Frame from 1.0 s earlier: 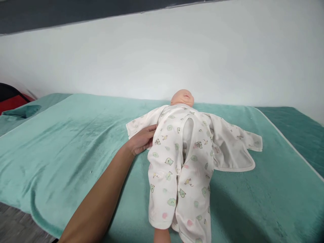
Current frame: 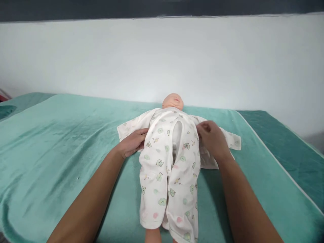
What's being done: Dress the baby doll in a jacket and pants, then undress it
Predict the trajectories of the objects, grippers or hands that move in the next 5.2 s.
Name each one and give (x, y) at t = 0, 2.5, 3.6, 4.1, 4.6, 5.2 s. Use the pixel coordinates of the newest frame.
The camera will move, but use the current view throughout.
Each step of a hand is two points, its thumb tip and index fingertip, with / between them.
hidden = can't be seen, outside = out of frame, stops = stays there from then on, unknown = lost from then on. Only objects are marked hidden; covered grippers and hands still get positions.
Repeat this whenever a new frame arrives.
right hand: (197, 124)/(196, 125) (184, 130)/(182, 130) (185, 124)/(184, 121) (179, 116)/(180, 116) (183, 112)/(184, 116) (181, 111)/(181, 117)

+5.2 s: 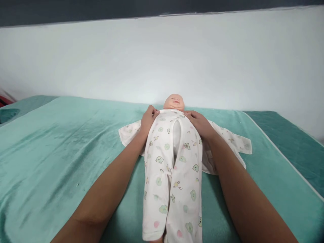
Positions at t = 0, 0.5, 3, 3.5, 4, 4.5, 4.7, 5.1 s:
white patterned baby pants: (173, 170) (174, 172) hidden hidden (176, 171) (175, 182) (175, 182) (174, 175)
white patterned baby jacket: (219, 133) (219, 133) hidden hidden (220, 144) (221, 152) stops

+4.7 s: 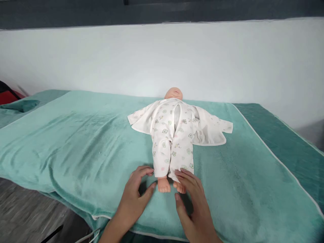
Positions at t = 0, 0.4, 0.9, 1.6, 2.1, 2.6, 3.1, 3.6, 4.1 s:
white patterned baby pants: (173, 139) (173, 135) (170, 145) (173, 142) (171, 145) (174, 143) (173, 140) (177, 143) (174, 147)
left hand: (152, 181)/(153, 171) (154, 168)/(156, 167) (139, 187)/(141, 188) (172, 184)/(176, 182) (170, 193)/(174, 197) (157, 139)/(159, 135) (162, 131)/(163, 129) (164, 136)/(165, 134) (153, 144)/(153, 148)
right hand: (180, 194)/(176, 178) (171, 170)/(167, 170) (169, 198)/(166, 199) (187, 187)/(189, 193) (198, 207)/(198, 213) (193, 145)/(188, 141) (186, 142)/(183, 143) (184, 145)/(182, 146) (189, 154)/(185, 156)

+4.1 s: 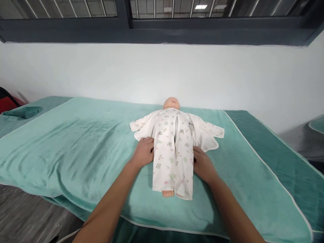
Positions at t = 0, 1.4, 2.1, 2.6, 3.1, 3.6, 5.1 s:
white patterned baby jacket: (201, 130) (181, 124) (175, 126) (176, 127) (176, 126) (175, 126) (174, 127)
left hand: (154, 148)/(154, 153) (144, 123)/(140, 127) (165, 114)/(166, 110) (171, 108)/(173, 109) (173, 105)/(173, 106) (174, 107)/(175, 108) (172, 110)/(173, 109)
right hand: (186, 157)/(182, 159) (181, 111)/(180, 114) (174, 114)/(180, 116) (179, 111)/(180, 116) (177, 105)/(175, 108) (179, 106)/(177, 108) (179, 109)/(177, 111)

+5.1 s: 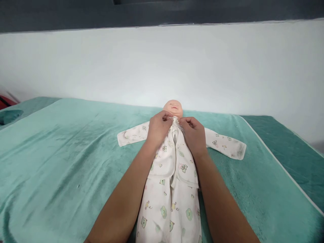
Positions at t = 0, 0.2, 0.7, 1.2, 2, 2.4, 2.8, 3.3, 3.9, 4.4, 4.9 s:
left hand: (172, 119)/(174, 117) (171, 119)/(175, 118) (171, 125)/(172, 127) (173, 127)/(171, 129) (175, 116)/(177, 120) (175, 117)/(176, 123) (174, 120)/(175, 122) (171, 122)/(174, 122) (170, 121)/(173, 125) (168, 121)/(171, 123) (167, 122)/(168, 124)
right hand: (182, 119)/(180, 122) (182, 120)/(181, 122) (177, 133)/(181, 136) (184, 130)/(185, 131) (181, 126)/(178, 123) (179, 125)/(173, 122) (180, 127)/(172, 126) (182, 127)/(175, 124) (179, 127)/(173, 121) (178, 127)/(173, 122) (179, 126)/(174, 126)

